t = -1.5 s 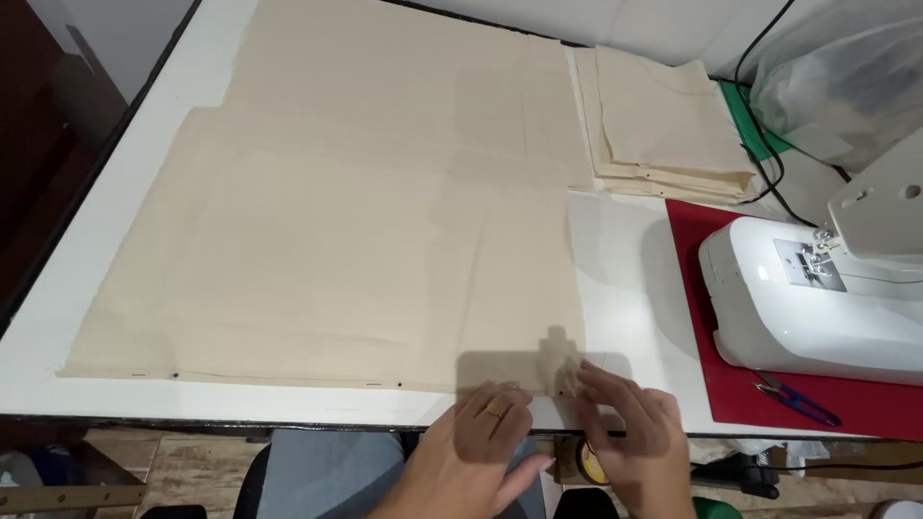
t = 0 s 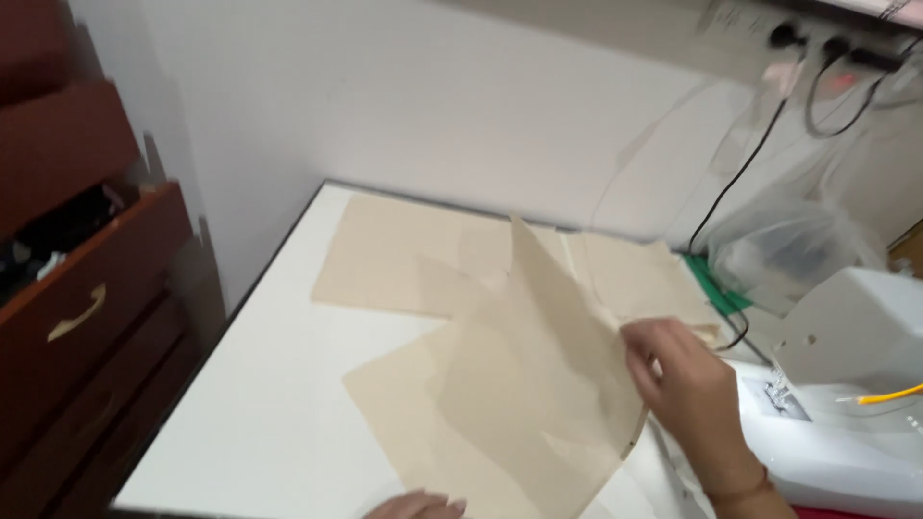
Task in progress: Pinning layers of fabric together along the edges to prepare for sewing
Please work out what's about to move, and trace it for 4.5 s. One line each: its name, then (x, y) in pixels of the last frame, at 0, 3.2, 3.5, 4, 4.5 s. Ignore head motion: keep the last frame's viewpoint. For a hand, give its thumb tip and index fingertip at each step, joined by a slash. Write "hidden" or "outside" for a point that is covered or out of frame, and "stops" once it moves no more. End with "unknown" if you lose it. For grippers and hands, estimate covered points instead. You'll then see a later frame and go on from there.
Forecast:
beige fabric piece with pinned hem: (512, 396) (649, 286) stops
beige fabric sheet: (411, 259) (411, 259) (411, 259) (454, 254) (451, 251)
left hand: outside/(463, 502) (436, 429)/(435, 405) (452, 343)/(455, 321) (443, 316)/(445, 308) (442, 314)/(445, 308)
right hand: (640, 345)/(625, 341) (535, 331)/(525, 315) (532, 329)/(523, 322) (530, 337)/(525, 323) (539, 316)/(534, 322)

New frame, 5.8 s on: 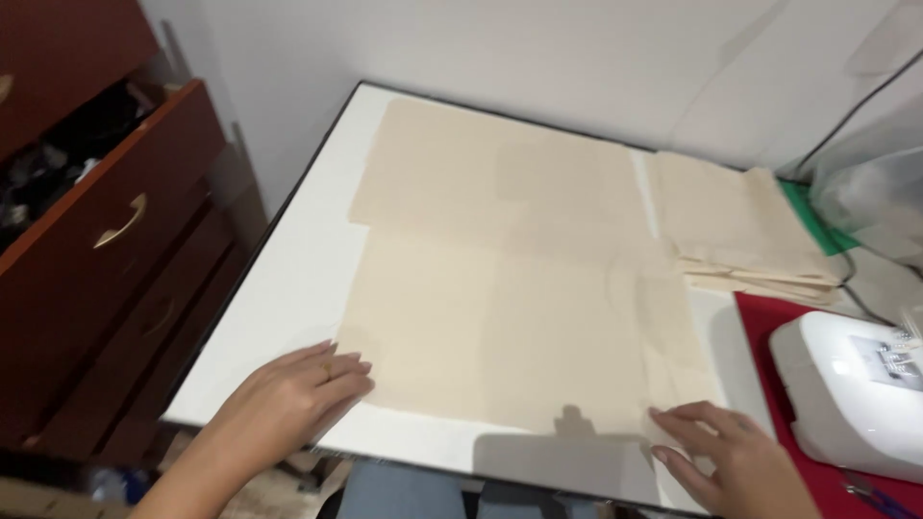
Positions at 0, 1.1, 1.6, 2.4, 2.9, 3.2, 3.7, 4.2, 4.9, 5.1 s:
beige fabric sheet: (519, 329) (506, 335) (495, 337) (479, 339) (480, 337) (483, 339) (494, 340) (502, 338) (511, 337) (512, 338)
left hand: (356, 398)/(371, 384) (321, 395)/(313, 400) (321, 397)/(307, 404) (297, 437)/(309, 403) (328, 451)/(312, 401) (348, 487)/(326, 403) (361, 482)/(332, 405) (379, 499)/(349, 409) (398, 511)/(379, 417) (412, 513)/(396, 420)
right hand: (664, 453)/(653, 416) (349, 408)/(367, 405) (354, 407)/(370, 412) (351, 409)/(367, 417) (354, 408)/(367, 418) (353, 412)/(368, 415) (382, 415)/(393, 421) (398, 418)/(407, 425) (418, 427)/(434, 434) (440, 434)/(448, 439)

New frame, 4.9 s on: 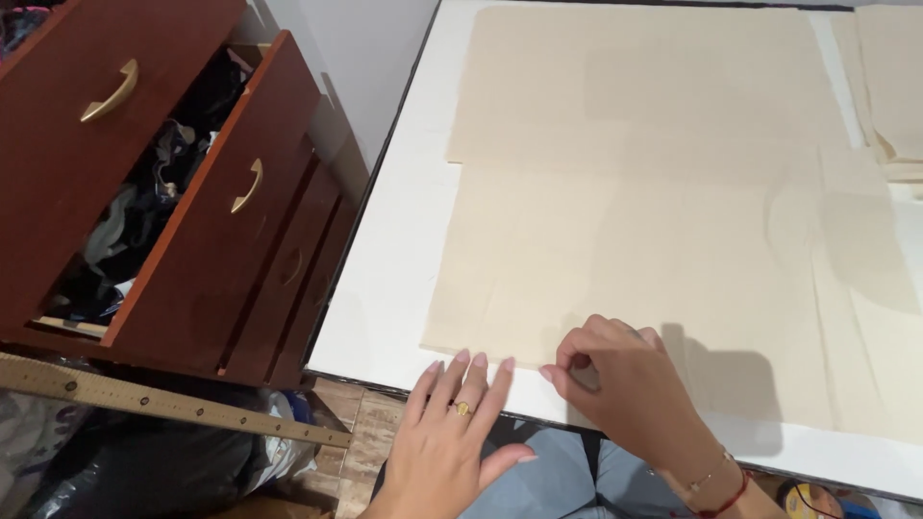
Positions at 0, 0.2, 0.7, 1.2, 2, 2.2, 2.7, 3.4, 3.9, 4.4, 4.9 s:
beige fabric sheet: (663, 274) (665, 275) (663, 270) (661, 266) (662, 256) (662, 256) (657, 254) (656, 258) (660, 258) (654, 255) (642, 257)
left hand: (539, 454)/(512, 362) (555, 457)/(530, 365) (576, 464)/(555, 369) (609, 490)/(587, 377) (649, 480)/(622, 376) (668, 489)/(651, 378) (690, 490)/(676, 379) (734, 496)/(718, 393) (748, 493)/(727, 394) (749, 489)/(727, 392) (767, 508)/(743, 401)
right hand: (552, 371)/(570, 378) (576, 378)/(584, 384) (598, 386)/(610, 385) (621, 387)/(644, 395) (686, 394)/(703, 401) (689, 387)/(714, 400) (732, 388)/(748, 396) (761, 403)/(793, 418) (789, 419)/(806, 411) (795, 406)/(801, 413) (802, 419)/(821, 413)

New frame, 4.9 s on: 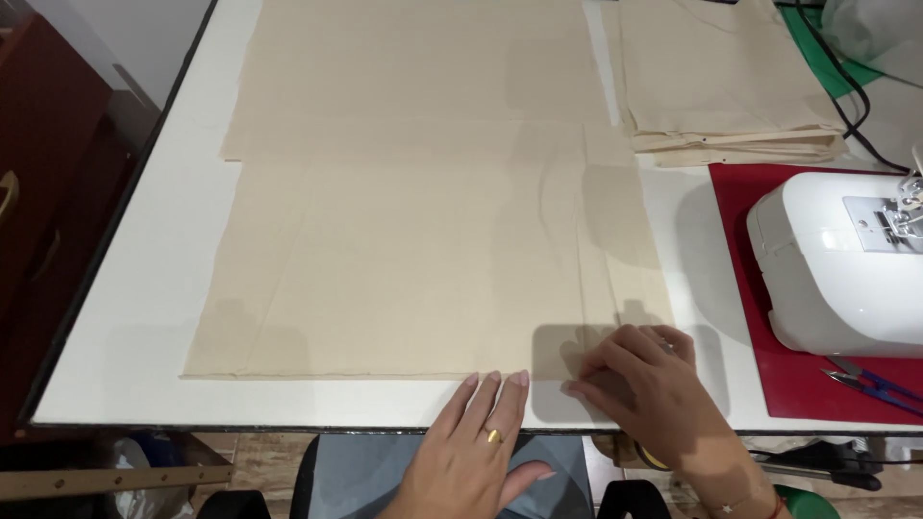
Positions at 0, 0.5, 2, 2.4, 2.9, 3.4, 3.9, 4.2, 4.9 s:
beige fabric sheet: (433, 248) (431, 248) (413, 250) stops
left hand: (553, 472)/(523, 377) (579, 464)/(555, 373) (627, 463)/(592, 366) (629, 464)/(597, 366) (640, 473)/(610, 374) (659, 472)/(632, 372) (671, 469)/(653, 372) stops
right hand: (575, 384)/(591, 375) (587, 378)/(621, 381) (658, 379)/(664, 371) (657, 372)/(662, 367) (656, 384)/(668, 373) (675, 371)/(674, 368) (670, 374)/(687, 378) (694, 359)/(697, 360) (674, 367)/(689, 373)

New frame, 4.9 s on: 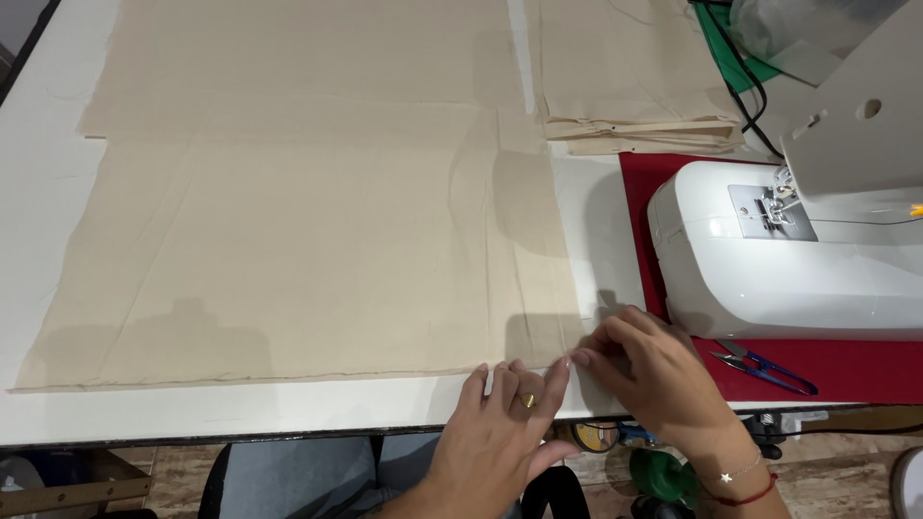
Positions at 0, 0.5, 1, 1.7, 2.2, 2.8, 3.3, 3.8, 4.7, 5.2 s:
beige fabric sheet: (313, 238) (303, 240) (286, 259) (315, 230) (321, 226) (318, 226) (316, 227) (316, 229) (311, 236) (282, 265)
small bunch of sewing pins: hidden hidden hidden outside outside outside outside outside outside (768, 231)
left hand: (577, 454)/(561, 361) (578, 452)/(561, 361) (542, 455)/(551, 384) (529, 414)/(539, 380) (529, 411)/(540, 378) (527, 405)/(540, 378) (528, 408)/(541, 379) (541, 425)/(542, 378) (533, 414)/(544, 382) unknown
right hand: (577, 356)/(592, 361) (584, 359)/(604, 345) (872, 336)/(882, 331) outside outside outside outside outside outside outside

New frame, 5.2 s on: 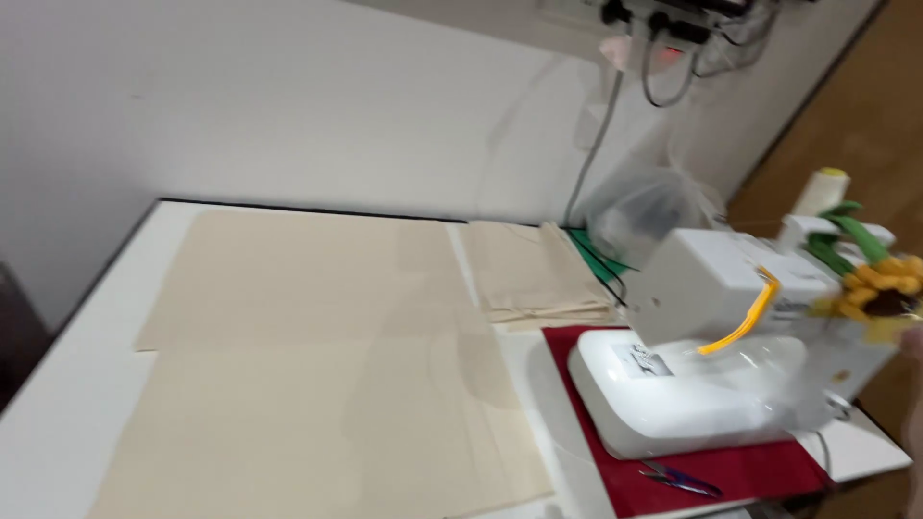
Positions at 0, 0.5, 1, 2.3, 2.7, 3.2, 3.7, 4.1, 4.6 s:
beige fabric sheet: (317, 432) (317, 432) (317, 432) (302, 435) (300, 435) (305, 435) (297, 433) (306, 432) (317, 428)
small bunch of sewing pins: (629, 367) (378, 422) (346, 434) stops
right hand: (871, 313)/(868, 306) (389, 410)/(388, 418) (357, 409)/(362, 412) outside outside outside outside outside outside

